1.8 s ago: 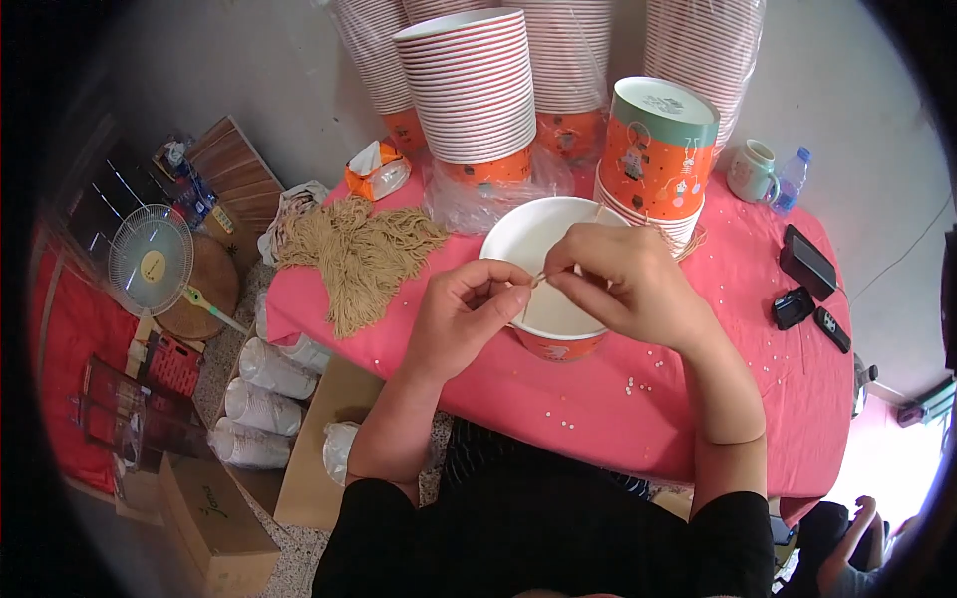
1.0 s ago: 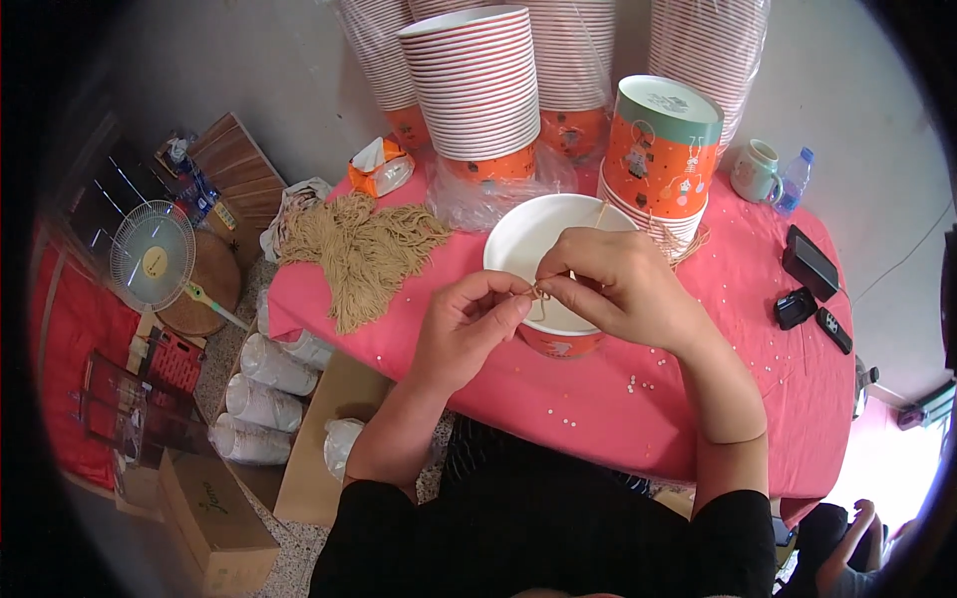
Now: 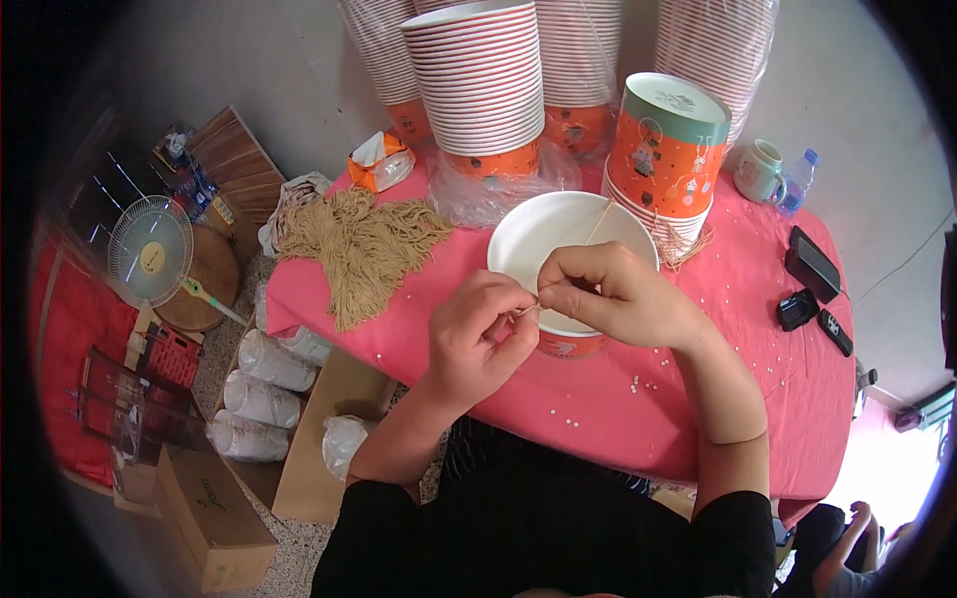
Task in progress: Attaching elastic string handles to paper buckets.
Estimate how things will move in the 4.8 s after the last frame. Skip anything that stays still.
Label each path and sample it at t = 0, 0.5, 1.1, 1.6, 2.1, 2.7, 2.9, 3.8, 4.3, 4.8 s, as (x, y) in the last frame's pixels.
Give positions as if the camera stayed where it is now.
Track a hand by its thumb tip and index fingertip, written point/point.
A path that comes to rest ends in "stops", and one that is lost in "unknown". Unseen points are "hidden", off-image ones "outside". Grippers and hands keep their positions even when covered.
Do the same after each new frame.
tan elastic string: (535, 305) (528, 295) (523, 297) (525, 299) (534, 294) (544, 279) (543, 287) (543, 289) (567, 261) (579, 250)
left hand: (530, 306)/(530, 300) (526, 306)/(523, 293) (499, 285)/(509, 289) (504, 292)/(516, 296) (516, 296)/(519, 287) (513, 301)/(512, 290) (513, 291)/(515, 280) (532, 303)/(534, 293) (516, 316)/(512, 312) (512, 314)/(513, 309)
right hand: (545, 298)/(552, 302) (541, 299)/(562, 302) (532, 306)/(529, 292) (540, 305)/(541, 294) (558, 293)/(559, 287) (567, 279)/(570, 265) (566, 286)/(568, 272) (561, 293)/(561, 279) (614, 233)/(619, 221) (650, 203)/(651, 193)

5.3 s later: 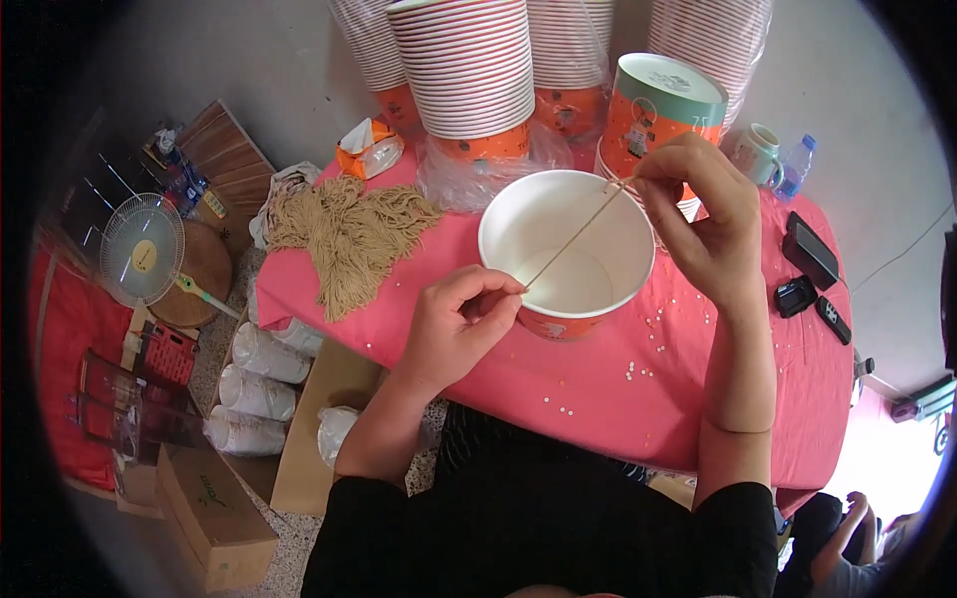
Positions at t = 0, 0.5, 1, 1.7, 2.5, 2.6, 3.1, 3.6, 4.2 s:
orange paper bucket: (565, 254) (565, 254) (565, 254) (507, 213) (510, 245) (510, 244) (560, 236) (680, 40) (666, 93)
tan elastic string: (582, 230) (584, 235) (594, 236) (647, 219) (577, 261) (551, 250) (538, 165) (628, 152) (701, 147)
left hand: (512, 299)/(514, 289) (518, 297)/(515, 294) (517, 294)/(519, 292) (490, 299)/(482, 280) (441, 285)/(432, 268) (413, 266)/(410, 248) (415, 203)/(432, 188) (530, 212)/(532, 209) (540, 234)/(542, 228)
right hand: (646, 184)/(649, 176) (654, 191)/(658, 180) (668, 192)/(671, 183) (684, 205)/(686, 199) (643, 279)/(636, 247) (623, 314)/(600, 248) (613, 273)/(617, 213) outside/(752, 11) (724, 46)/(730, 82)

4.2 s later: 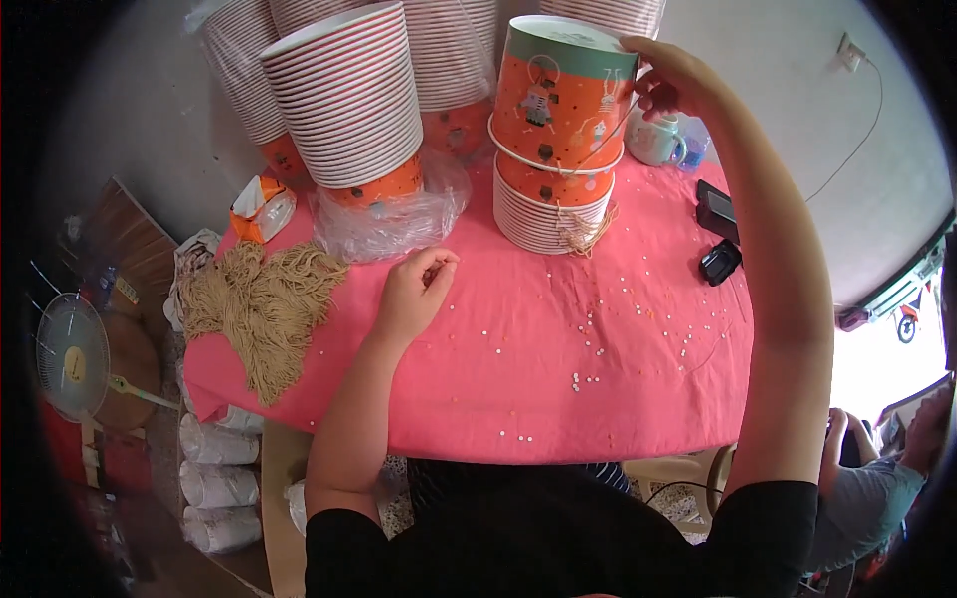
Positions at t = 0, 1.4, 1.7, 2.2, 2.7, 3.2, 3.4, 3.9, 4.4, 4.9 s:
orange paper bucket: (564, 99) (559, 131) stops
orange paper bucket: (332, 30) (332, 30) (332, 30) (304, 40) (303, 32) (321, 3) (381, 181) (439, 273) (449, 275) (449, 277)
left hand: (452, 267)/(452, 260) (458, 273)/(458, 266) (467, 279)/(468, 272) (471, 276)/(470, 270) (449, 258)/(445, 242) (377, 225)/(369, 210) (309, 234)/(331, 199) (351, 230)/(411, 212) unknown
right hand: (620, 38)/(627, 73) (647, 48)/(658, 94) (543, 48)/(559, 55) (338, 28)/(341, 28) (345, 17)/(351, 10) unknown

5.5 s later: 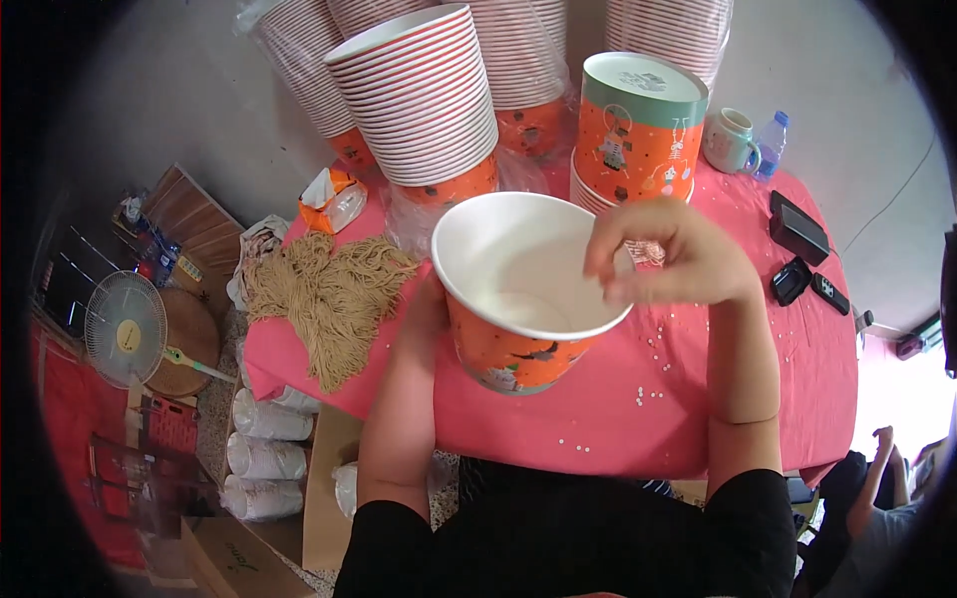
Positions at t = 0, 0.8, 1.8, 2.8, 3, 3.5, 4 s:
orange paper bucket: (549, 310) (576, 336) (566, 333) (513, 271) (522, 279) (553, 275) (558, 276)
right hand: (607, 301)/(599, 276) (576, 247)/(576, 234) (579, 253)/(602, 247) (674, 287)/(675, 270) (652, 275)/(650, 242) (596, 308)/(591, 287) (578, 330)/(569, 308)

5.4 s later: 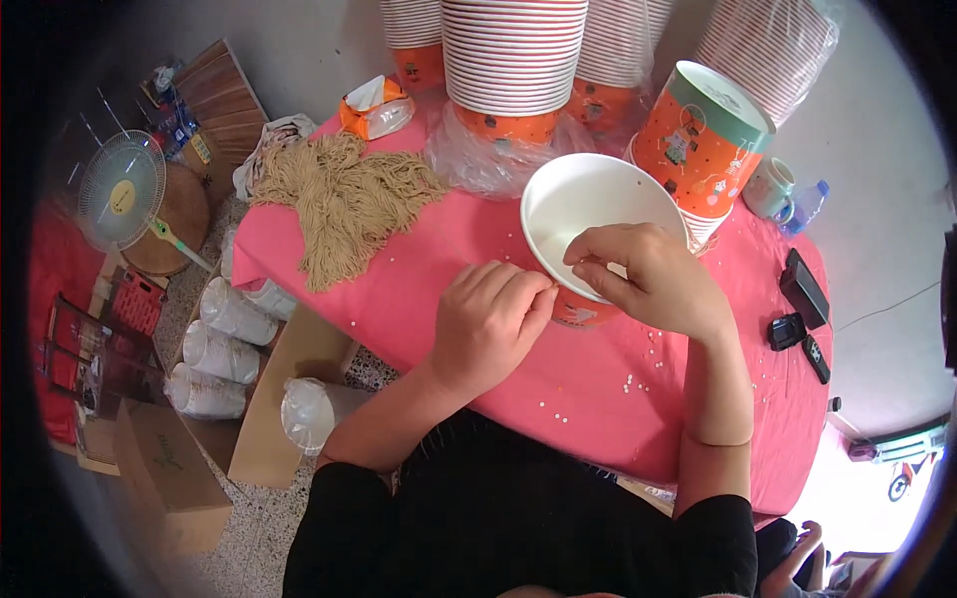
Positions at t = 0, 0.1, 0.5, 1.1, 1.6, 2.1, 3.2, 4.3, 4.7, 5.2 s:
tan elastic string: (556, 287) (560, 288) (573, 280) (574, 272) (612, 254) (596, 275) (595, 265) (590, 255) (585, 245) (595, 239)
left hand: (547, 292)/(538, 293) (550, 293)/(540, 294) (555, 296)/(541, 296) (559, 297)/(546, 275) (490, 306)/(497, 290) (490, 324)/(508, 305) (548, 237)/(547, 234) (579, 269)/(581, 263) (564, 248)/(572, 253) (562, 255)/(570, 255)
right hand: (589, 268)/(582, 263) (591, 267)/(584, 265) (584, 281)/(576, 280) (603, 271)/(600, 263) (821, 200)/(821, 197) (792, 203)/(788, 187) (636, 262)/(626, 250) (610, 240)/(590, 222) (607, 260)/(594, 236) (637, 233)/(639, 225)

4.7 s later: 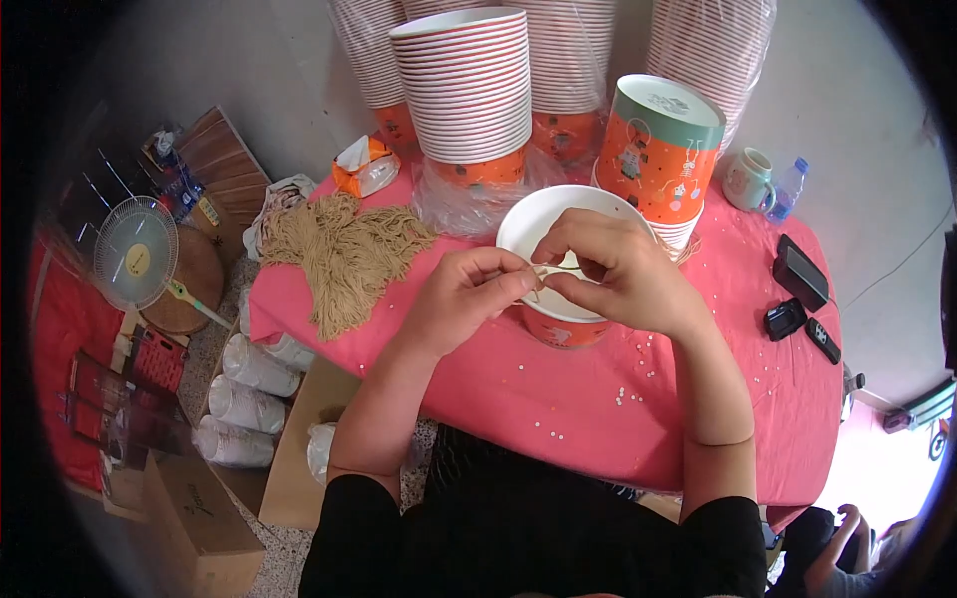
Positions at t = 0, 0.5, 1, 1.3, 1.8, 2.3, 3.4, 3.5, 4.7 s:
tan elastic string: (544, 272) (551, 265) (550, 284) (544, 287) (531, 291) (558, 328) (561, 335) (561, 335) (556, 304)
left hand: (527, 278)/(537, 281) (525, 284)/(535, 283) (522, 284)/(531, 285) (530, 295)/(534, 290) (524, 301)/(524, 293) (522, 296)/(518, 286) (502, 283)/(510, 282) (501, 285)/(510, 283) (519, 291)/(518, 287)
right hand: (564, 283)/(548, 263) (586, 254)/(585, 247) (576, 273)/(575, 268) (555, 280)/(557, 270) (544, 292)/(549, 287) (536, 286)/(550, 300) (537, 292)/(534, 278) (537, 291)/(536, 278) (566, 274)/(570, 261)

